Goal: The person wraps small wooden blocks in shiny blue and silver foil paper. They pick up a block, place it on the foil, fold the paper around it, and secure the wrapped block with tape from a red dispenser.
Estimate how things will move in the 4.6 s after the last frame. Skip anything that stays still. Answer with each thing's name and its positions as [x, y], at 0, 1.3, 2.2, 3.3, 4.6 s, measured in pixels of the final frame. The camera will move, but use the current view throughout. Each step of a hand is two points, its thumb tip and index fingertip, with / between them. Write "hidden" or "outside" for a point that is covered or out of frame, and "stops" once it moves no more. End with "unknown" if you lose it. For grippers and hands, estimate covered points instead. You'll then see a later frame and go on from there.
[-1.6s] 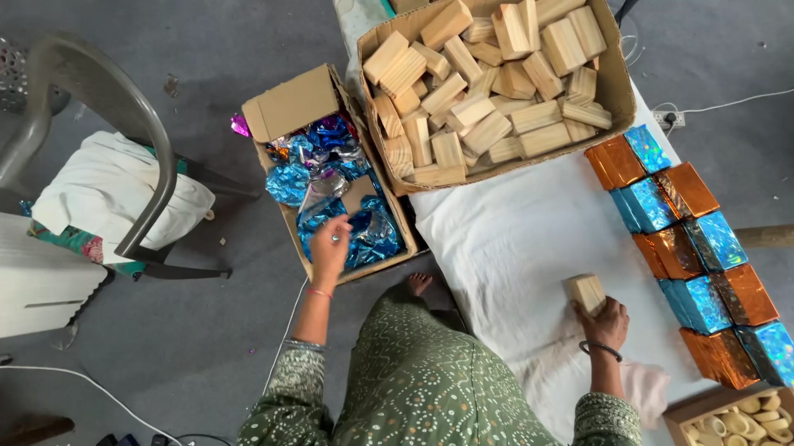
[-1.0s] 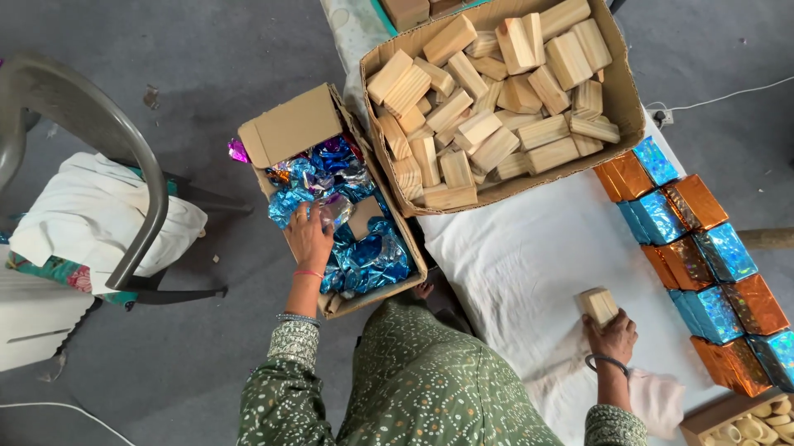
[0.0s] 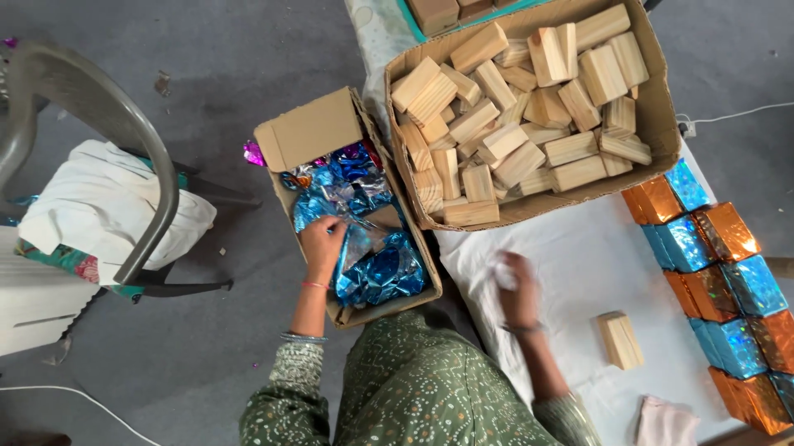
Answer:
blue and silver foil sheet: [370, 260] [360, 273] [371, 270] [330, 283] [407, 275]
left hand: [345, 221]/[341, 220] [343, 244]/[321, 224] [349, 261]/[352, 267] [391, 286]/[378, 251] [344, 321]/[340, 311]
right hand: [493, 269]/[502, 255] [391, 246]/[386, 242] [405, 262]/[400, 257] [359, 229]/[352, 224] [524, 274]/[520, 273]

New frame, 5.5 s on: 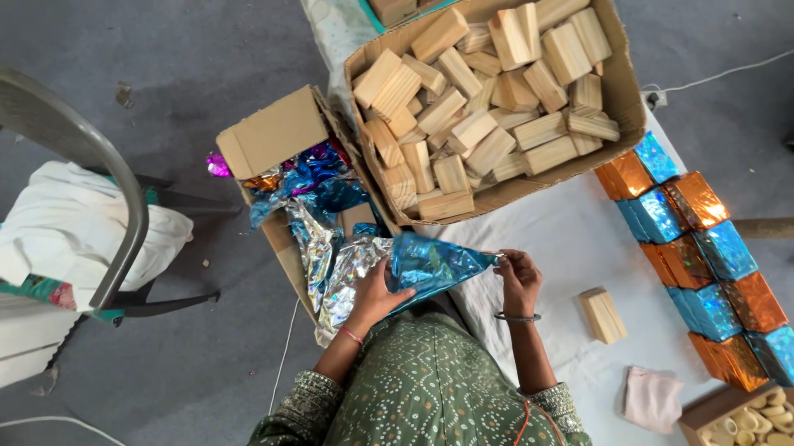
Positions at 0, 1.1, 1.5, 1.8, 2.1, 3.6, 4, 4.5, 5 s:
blue and silver foil sheet: [409, 270] [436, 241] [432, 236] [433, 231] [411, 234] [526, 230] [516, 246] [476, 249] [433, 239]
crumpled blue and silver foil piece: [315, 245] [315, 245] [315, 245] [315, 245] [315, 245] [312, 221] [304, 225] [320, 244] [327, 247]
left hand: [413, 290]/[387, 250] [399, 233]/[412, 230] [398, 215]/[402, 208] [422, 248]/[395, 206] [444, 269]/[443, 235] [276, 223]/[272, 214] [309, 238]/[305, 218] [330, 249]/[321, 234] [328, 257]/[322, 244]
right hand: [504, 256]/[502, 252] [479, 268]/[486, 288] [474, 254]/[481, 268] [472, 250]/[484, 268] [461, 253]/[475, 267] [545, 270]/[588, 258] [484, 248]/[505, 223] [453, 244]/[460, 228] [376, 256]/[367, 248]

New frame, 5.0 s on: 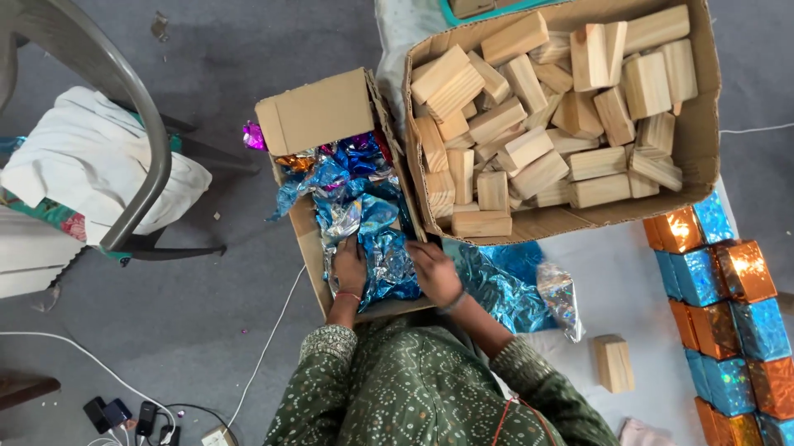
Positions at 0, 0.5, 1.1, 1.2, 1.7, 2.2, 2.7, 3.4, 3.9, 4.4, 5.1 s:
blue and silver foil sheet: [515, 287] [515, 287] [515, 287] [515, 287] [487, 281] [515, 303] [561, 357] [565, 349] [613, 352] [597, 382] [645, 410]
crumpled blue and silver foil piece: [366, 239] [361, 249] [351, 262] [354, 266] [361, 270] [396, 255] stops
brown block: hidden [374, 219] [350, 228] [354, 229] [383, 211] stops
left hand: [359, 245]/[356, 230] [356, 244]/[350, 230] [364, 247]/[360, 239] [369, 251]/[365, 249] [345, 267]/[343, 252] [368, 239]/[370, 226] [509, 297]/[534, 259] [511, 257]/[509, 247] [548, 251]/[558, 252] [535, 281]/[549, 284] [578, 365]/[590, 346]
right hand: [414, 260]/[407, 250] [377, 229]/[391, 213] [364, 230]/[375, 200] [369, 225]/[374, 199] [463, 284]/[466, 263] [494, 296]/[521, 274] [546, 351]/[564, 339] [551, 373]/[564, 372] [606, 384]/[609, 386] [595, 441]/[604, 425] [604, 376]/[612, 359]

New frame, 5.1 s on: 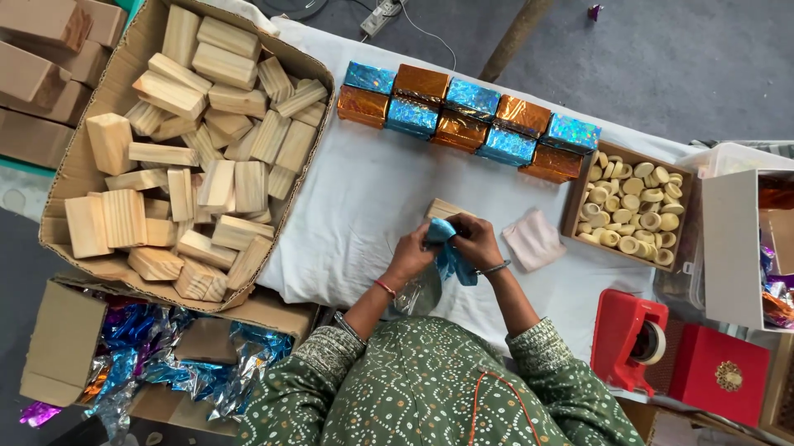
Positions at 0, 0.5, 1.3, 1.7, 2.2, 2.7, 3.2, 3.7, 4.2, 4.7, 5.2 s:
pale wooden block: [448, 212] [448, 212] [448, 212] [448, 212] [448, 212] [448, 219] [496, 206] [511, 208] stops
blue and silver foil sheet: [437, 263] [439, 244] [422, 267] [427, 270] [409, 274] [414, 274] [421, 258] [439, 267] [418, 262] [442, 275] [450, 281]
left hand: [442, 247]/[437, 225] [408, 214]/[410, 212] [350, 231]/[347, 223] [420, 281]/[435, 289] [393, 244]/[401, 244] [384, 254]/[386, 247] [382, 240]/[386, 236] [406, 248]/[412, 246] [358, 267]/[356, 260] [384, 271]/[384, 273] [441, 259]/[423, 240]
right hand: [454, 237]/[444, 222] [456, 268]/[480, 228] [465, 225]/[468, 219] [451, 223]/[454, 220] [428, 253]/[431, 247] [444, 230]/[459, 202] [497, 220]/[512, 196] [467, 249]/[451, 250] [460, 254]/[465, 224] [461, 254]/[451, 219] [452, 261]/[444, 228]

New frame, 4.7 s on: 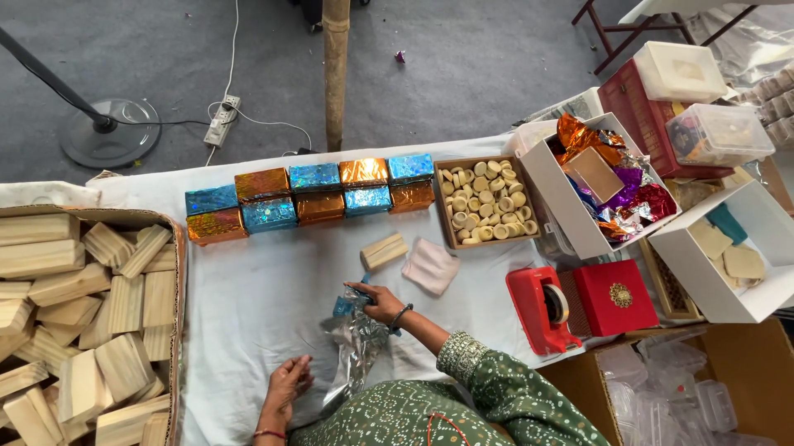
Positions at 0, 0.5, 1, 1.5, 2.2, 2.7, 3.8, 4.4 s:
blue and silver foil sheet: [355, 341] [364, 342] [350, 348] [346, 348] [355, 320] [346, 331] [336, 323] [341, 323]
left hand: [309, 357]/[312, 358] [351, 323]/[332, 309] [334, 335]/[333, 324] [341, 331]/[318, 316] [308, 288]/[306, 286] [308, 285]/[308, 282] [347, 334]/[341, 307] [334, 323]/[318, 294]
right hand: [368, 307]/[344, 281] [361, 320]/[338, 294] [359, 314]/[338, 290] [363, 307]/[342, 282] [399, 298]/[400, 284] [359, 313]/[344, 296] [341, 313]/[334, 281] [407, 288]/[408, 270]

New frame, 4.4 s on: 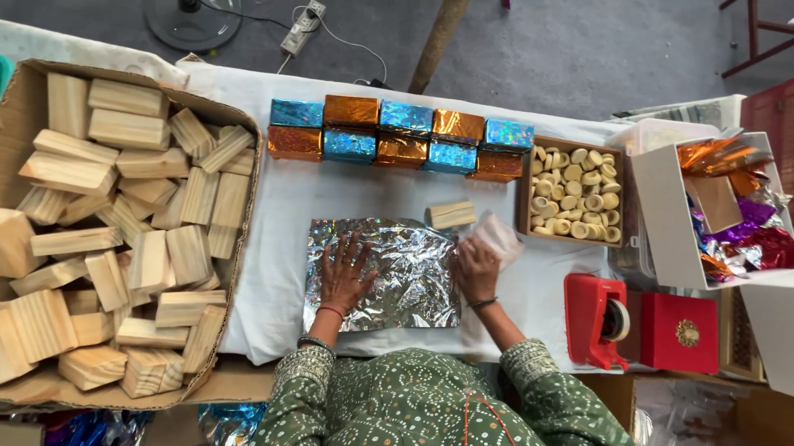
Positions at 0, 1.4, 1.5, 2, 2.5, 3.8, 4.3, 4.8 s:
pale pink cloth: [493, 242] [446, 257] [392, 274] [467, 276] [402, 237] [426, 274] [490, 286] [490, 286]
right hand: [455, 257]/[460, 240] [449, 258]/[458, 243] [399, 286]/[395, 275] [472, 281]/[472, 269] [406, 243]/[396, 223] [430, 290]/[431, 268] [495, 258]/[498, 233] [471, 228]/[463, 199]

